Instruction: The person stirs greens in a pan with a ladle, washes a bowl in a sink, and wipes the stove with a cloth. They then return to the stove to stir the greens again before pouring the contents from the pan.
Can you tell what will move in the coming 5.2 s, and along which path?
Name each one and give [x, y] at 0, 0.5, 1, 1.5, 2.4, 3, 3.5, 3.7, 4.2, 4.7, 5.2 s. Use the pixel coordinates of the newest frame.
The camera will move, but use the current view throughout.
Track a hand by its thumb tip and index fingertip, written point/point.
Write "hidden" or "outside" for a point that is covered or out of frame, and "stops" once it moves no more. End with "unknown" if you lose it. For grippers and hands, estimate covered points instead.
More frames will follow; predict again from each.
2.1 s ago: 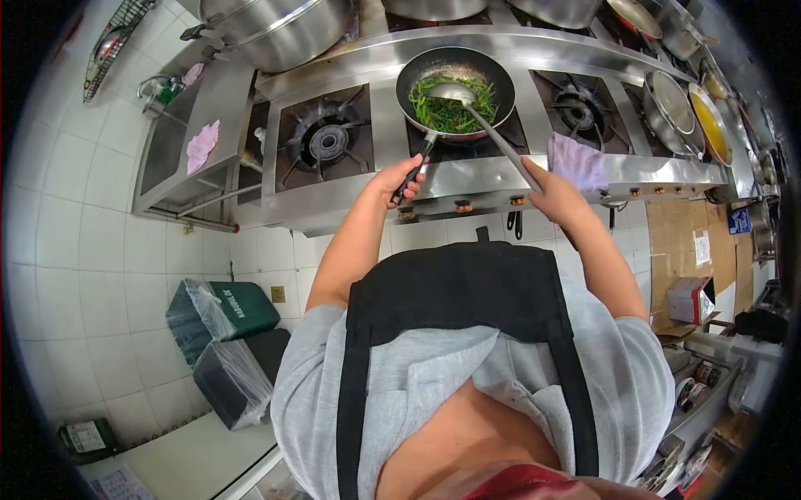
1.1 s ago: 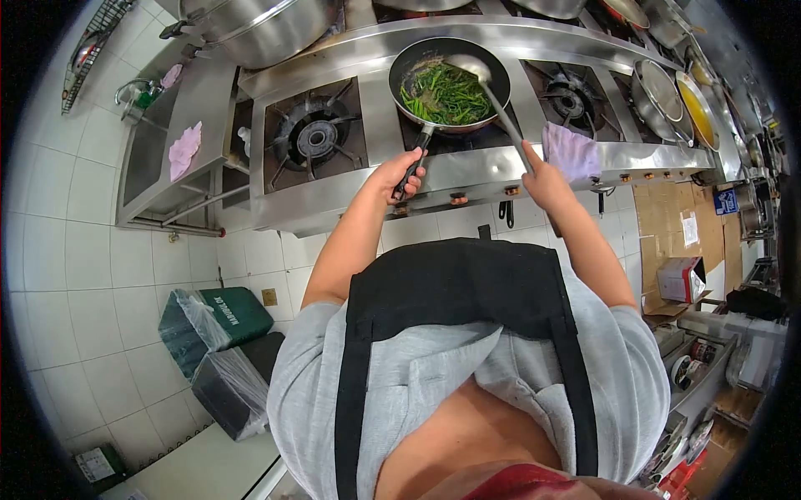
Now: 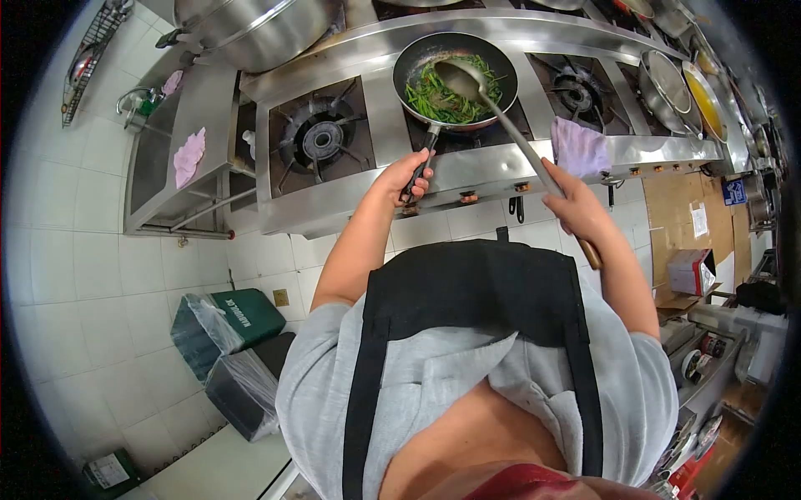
red and black frying pan: [456, 80] [458, 80] [450, 108] [457, 99] [449, 95] [446, 92] [519, 107] [575, 139] [662, 268] [674, 304] [677, 305]
long metal ladle: [523, 144] [505, 148] [539, 141] [588, 120] [493, 134] [505, 138] [572, 186] [596, 269] [632, 359] [650, 370] [644, 376]
leafy greens: [453, 92] [470, 85] [454, 106] [458, 91] [445, 97] [456, 107] [518, 145] [563, 179] [645, 298] [652, 325] [657, 324]
left hand: [426, 146]/[433, 152] [426, 147]/[434, 152] [427, 184]/[431, 183] [430, 167]/[435, 167] [429, 180]/[432, 174] [425, 174]/[420, 173] [463, 193]/[458, 186] [512, 215]/[507, 207] [589, 299]/[587, 291] [613, 319]/[612, 313] [622, 308]/[623, 303]
right hand: [546, 197]/[543, 157] [529, 185]/[521, 151] [565, 198]/[564, 154] [600, 191]/[601, 144] [521, 179]/[519, 144] [536, 185]/[527, 149] [580, 244]/[588, 208] [592, 318]/[607, 286] [616, 400]/[635, 377] [625, 403]/[645, 388] [618, 408]/[637, 396]

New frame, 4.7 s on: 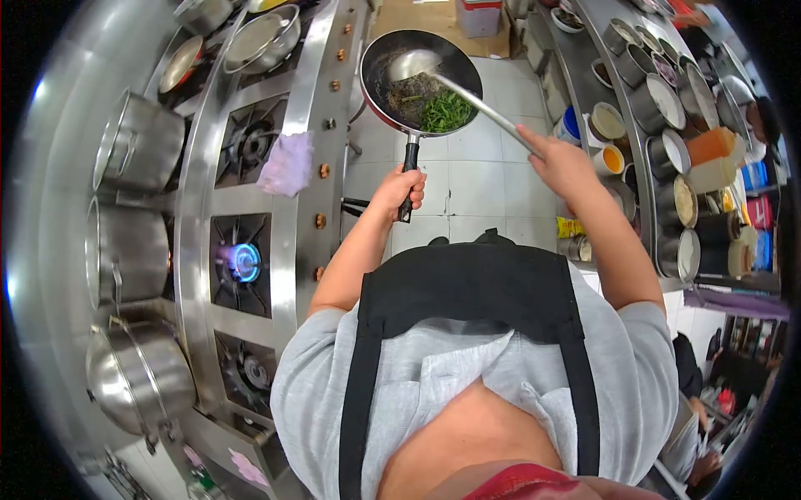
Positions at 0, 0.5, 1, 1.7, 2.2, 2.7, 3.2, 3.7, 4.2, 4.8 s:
red and black frying pan: [421, 82] [432, 70] [457, 70] [476, 114] [486, 118] [487, 112] stops
long metal ladle: [498, 119] [509, 125] [530, 124] [520, 180] [515, 190] [512, 193] stops
leafy greens: [444, 112] [453, 100] [473, 103] [483, 147] [485, 153] [481, 142] [479, 137] stops
left hand: [423, 172]/[418, 171] [421, 152]/[418, 150] [446, 150]/[440, 150] [472, 178]/[468, 182] [476, 183]/[473, 185] [480, 173]/[477, 176] [478, 167]/[476, 169] stops
right hand: [540, 156]/[524, 126] [543, 168]/[535, 136] [549, 156]/[546, 130] [521, 190]/[523, 184] [515, 201]/[516, 204] [516, 212]/[519, 206] [511, 211]/[519, 193] [512, 208]/[516, 198] [513, 209]/[514, 199] [509, 214]/[515, 199]

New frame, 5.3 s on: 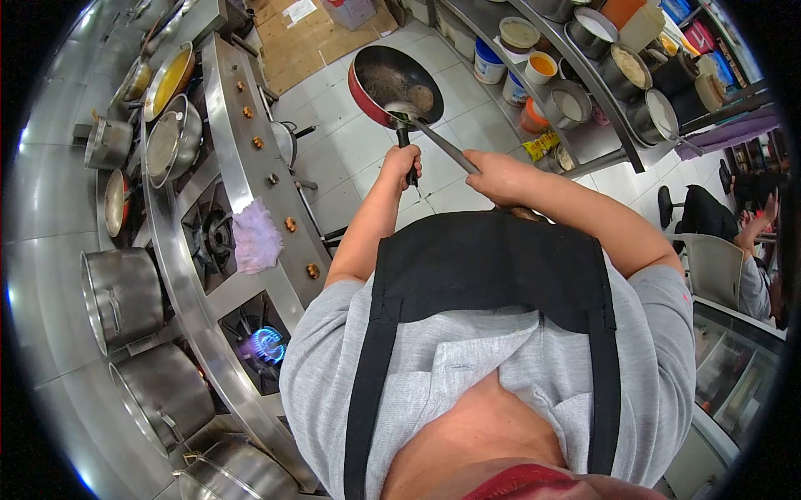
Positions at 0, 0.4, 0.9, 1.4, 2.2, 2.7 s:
long metal ladle: [457, 155] [458, 154] [458, 156] [460, 153] [450, 149] [439, 146]
right hand: [473, 174]/[473, 163] [474, 173]/[472, 160] [473, 179]/[469, 153] [477, 176]/[477, 166] [467, 174]/[464, 156] [456, 167]/[453, 149]

